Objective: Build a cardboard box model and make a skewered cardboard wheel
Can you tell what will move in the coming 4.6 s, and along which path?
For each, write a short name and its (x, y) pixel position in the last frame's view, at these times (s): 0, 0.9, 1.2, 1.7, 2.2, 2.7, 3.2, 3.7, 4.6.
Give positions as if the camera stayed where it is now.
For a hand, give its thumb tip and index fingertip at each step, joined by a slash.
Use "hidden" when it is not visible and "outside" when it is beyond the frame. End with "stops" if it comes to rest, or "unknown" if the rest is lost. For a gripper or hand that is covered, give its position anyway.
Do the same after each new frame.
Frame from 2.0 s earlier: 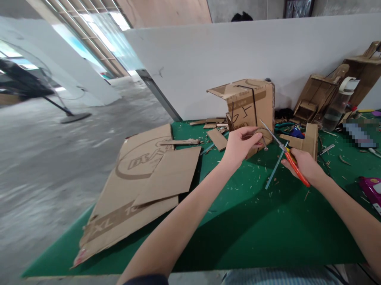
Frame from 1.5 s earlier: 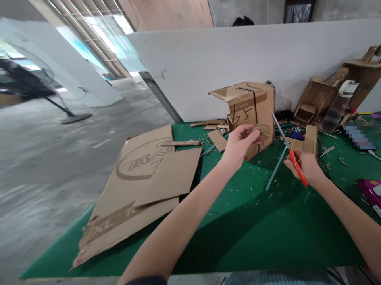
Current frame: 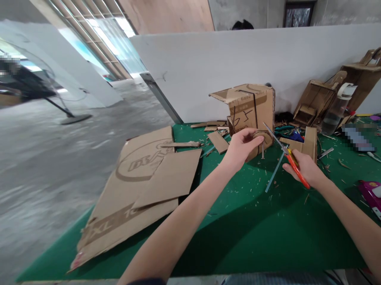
right hand: (283, 165)/(292, 163) (281, 165)/(291, 166) (284, 161)/(293, 165) (280, 169)/(284, 163) (280, 164)/(292, 167) (284, 164)/(288, 160) (281, 165)/(289, 165) (281, 165)/(287, 163) (280, 165)/(288, 167)

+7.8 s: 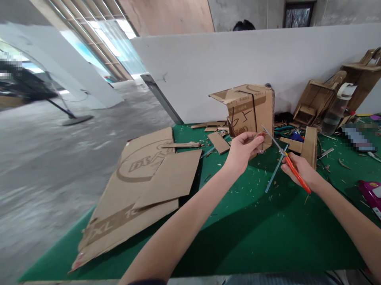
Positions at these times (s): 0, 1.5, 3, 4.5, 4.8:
red and yellow scissors: (286, 158) (288, 156) (288, 157) (293, 152) (286, 156)
right hand: (280, 167)/(286, 165) (282, 165)/(293, 167) (282, 162)/(293, 166) (285, 158)/(291, 165) (281, 167)/(287, 163)

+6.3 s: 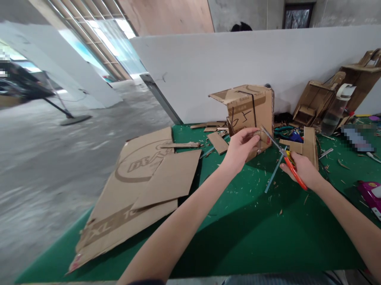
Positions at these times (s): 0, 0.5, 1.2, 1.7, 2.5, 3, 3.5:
red and yellow scissors: (285, 156) (287, 156) (287, 155) (287, 155) (293, 152) (293, 152) (303, 147)
right hand: (281, 165)/(288, 163) (282, 161)/(291, 164) (282, 164)/(291, 161) (283, 161)/(291, 158) (286, 157)/(297, 162) (287, 159)/(292, 159) (292, 148)/(297, 164)

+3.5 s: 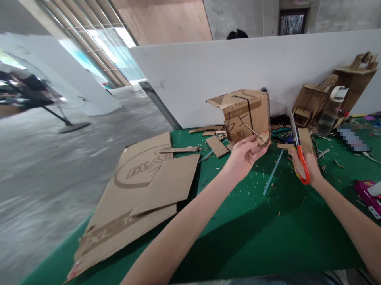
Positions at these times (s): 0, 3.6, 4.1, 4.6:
red and yellow scissors: (299, 148) hidden (298, 148) (289, 154)
cardboard wheel on a skewer: (263, 139) hidden (258, 159) (258, 159)
long cardboard strip with a side tab: (305, 142) (301, 135) (282, 31) (264, 88)
left hand: (259, 143)/(263, 136) (290, 154)/(289, 147) (263, 107)/(266, 99) (251, 119)/(245, 113)

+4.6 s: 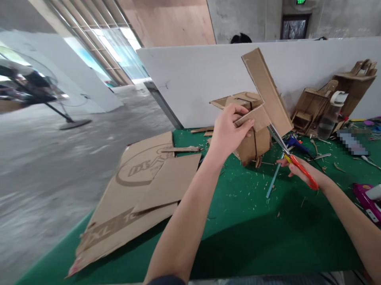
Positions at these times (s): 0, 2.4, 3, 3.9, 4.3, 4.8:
red and yellow scissors: (289, 156) (294, 152) (288, 158) (306, 149) (319, 147) (314, 143)
long cardboard strip with a side tab: (267, 93) (286, 149) stops
small cardboard square: hidden (264, 119) (270, 135) (273, 149) hidden hidden
left hand: (253, 121)/(248, 116) (266, 129)/(264, 125) (271, 136)/(271, 133) (277, 153)/(276, 152) (283, 129)/(286, 127) (285, 122)/(286, 122)
right hand: (287, 166)/(282, 167) (285, 162)/(283, 160) (283, 164)/(286, 166) (298, 150)/(297, 162) (312, 142)/(305, 154) (302, 147)/(303, 155)

